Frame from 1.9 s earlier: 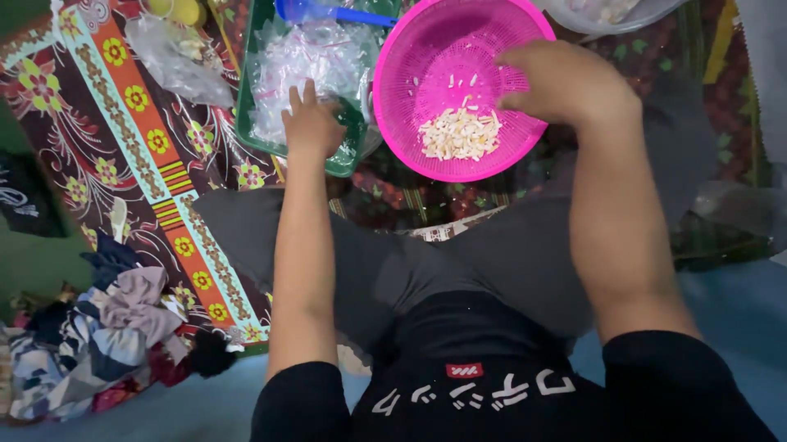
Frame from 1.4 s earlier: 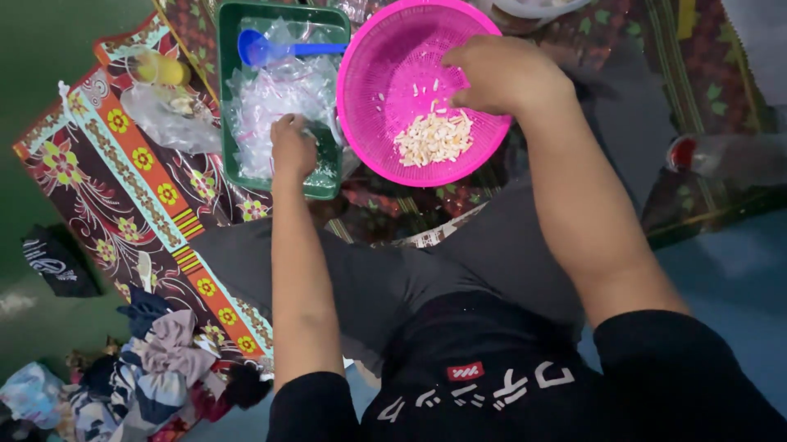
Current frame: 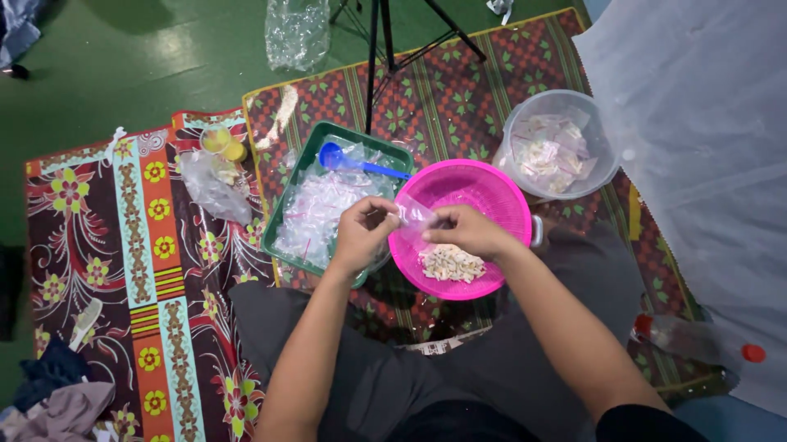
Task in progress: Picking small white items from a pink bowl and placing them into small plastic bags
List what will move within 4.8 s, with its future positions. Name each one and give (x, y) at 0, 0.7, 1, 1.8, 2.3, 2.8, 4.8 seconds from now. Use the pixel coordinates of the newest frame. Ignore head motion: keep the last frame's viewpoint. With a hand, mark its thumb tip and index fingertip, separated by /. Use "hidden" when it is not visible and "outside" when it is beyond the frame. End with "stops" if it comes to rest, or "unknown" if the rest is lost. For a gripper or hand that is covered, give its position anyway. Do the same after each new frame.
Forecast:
small clear zip bag: (414, 216) (427, 228) (426, 225) (422, 213) (420, 211) (431, 231) hidden
left hand: (400, 220)/(397, 210) (421, 229)/(425, 219) (417, 226)/(419, 223) (421, 228)/(419, 224) (425, 228)/(421, 228) (415, 234)/(424, 233) unknown
right hand: (425, 238)/(421, 230) (435, 233)/(432, 227) (438, 226)/(435, 222) (428, 226)/(428, 218) (430, 221)/(429, 214) (438, 231)/(436, 224) (463, 269)/(468, 247)

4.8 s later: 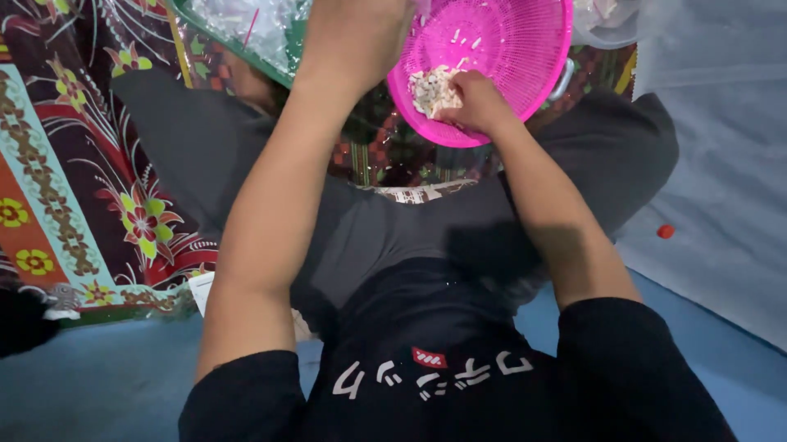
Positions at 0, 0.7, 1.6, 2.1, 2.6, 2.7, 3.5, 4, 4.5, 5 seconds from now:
small clear zip bag: hidden (425, 3) (419, 20) (440, 54) (439, 55) (439, 56) (438, 57) (435, 41) (439, 34) (441, 34)
pinch of small white pieces: hidden (436, 88) (466, 45) (464, 44) (466, 42) (462, 44) hidden hidden hidden hidden
right hand: (444, 120)/(455, 94) (439, 107)/(432, 79) (467, 57)/(466, 33) (463, 59)/(460, 19) (467, 57)/(458, 21) (467, 56)/(458, 26) (458, 67)/(449, 44) (444, 52)/(441, 39) (455, 34)/(455, 24) (456, 35)/(457, 27)

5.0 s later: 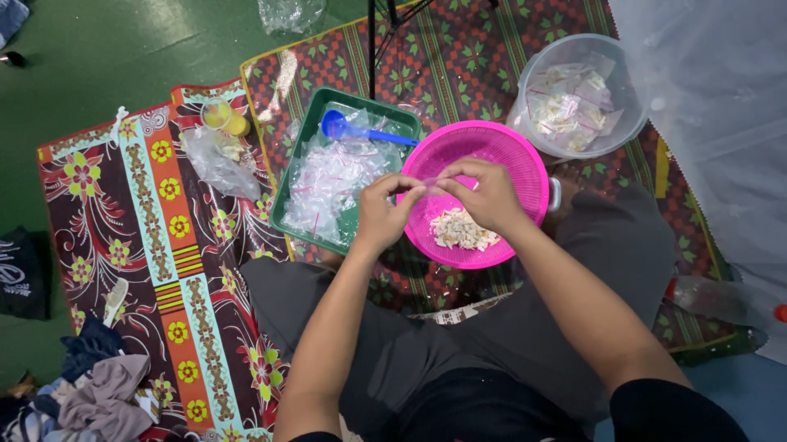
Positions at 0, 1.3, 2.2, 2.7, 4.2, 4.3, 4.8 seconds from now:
small clear zip bag: (430, 188) (481, 170) hidden hidden hidden hidden hidden
small clear zip bag: hidden hidden hidden hidden (379, 190) (410, 201) (427, 194)
left hand: (424, 189)/(422, 187) (422, 198)/(419, 178) (361, 215)/(351, 192) (349, 220)/(348, 190) (381, 184)/(381, 191) (407, 191)/(407, 199) (421, 178)/(423, 187)
right hand: (442, 185)/(441, 181) (480, 164)/(476, 161) (465, 238)/(457, 210) (464, 243)/(458, 220) (444, 230)/(445, 174) (437, 235)/(439, 175) (441, 208)/(442, 182)

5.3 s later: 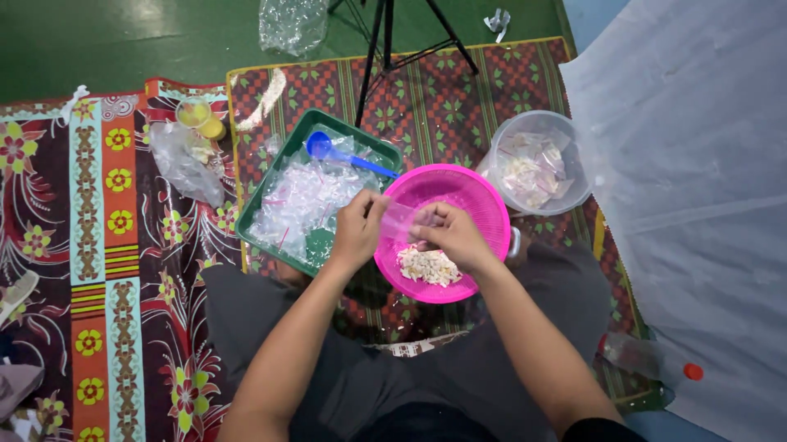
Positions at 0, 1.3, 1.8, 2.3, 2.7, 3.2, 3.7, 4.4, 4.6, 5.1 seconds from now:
small clear zip bag: (398, 221) (410, 207) (413, 223) (425, 233) (416, 221) (421, 229) (409, 224) (387, 200) (387, 202) (379, 203)
left hand: (388, 198)/(386, 209) (412, 232)/(411, 228) (410, 230)/(407, 223) (409, 239)/(417, 234) (407, 220)/(408, 216) (411, 237)/(414, 231) (406, 233)/(401, 233) (386, 205)/(379, 202) (384, 207)/(378, 202) (375, 207)/(371, 201)
right hand: (415, 231)/(417, 218) (415, 228)/(422, 219) (419, 235)/(420, 225) (437, 236)/(435, 229) (430, 240)/(426, 222) (427, 231)/(429, 220) (440, 218)/(439, 215) (445, 230)/(451, 202) (429, 226)/(425, 214) (438, 219)/(431, 200)

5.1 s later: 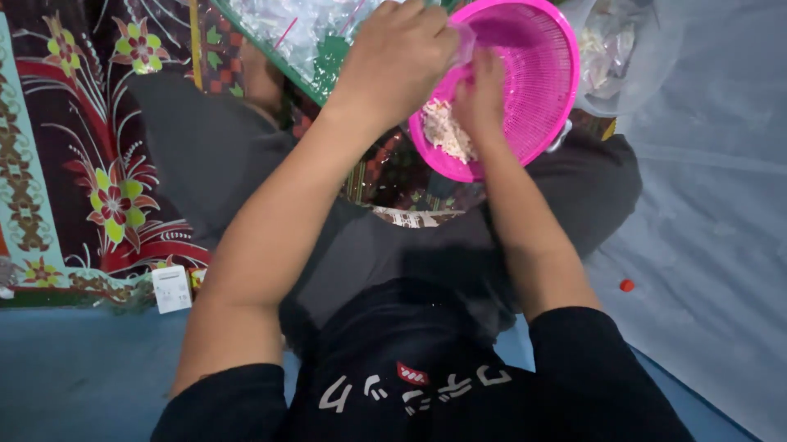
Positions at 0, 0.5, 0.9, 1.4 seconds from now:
small clear zip bag: (462, 43) (479, 45) (482, 54) (480, 55)
left hand: (453, 48)/(450, 35) (460, 46)/(455, 46) (473, 55)/(462, 50) (466, 57)/(463, 49)
right hand: (465, 82)/(468, 52) (459, 119)/(454, 99) (432, 122)/(432, 107) (446, 125)/(441, 111)

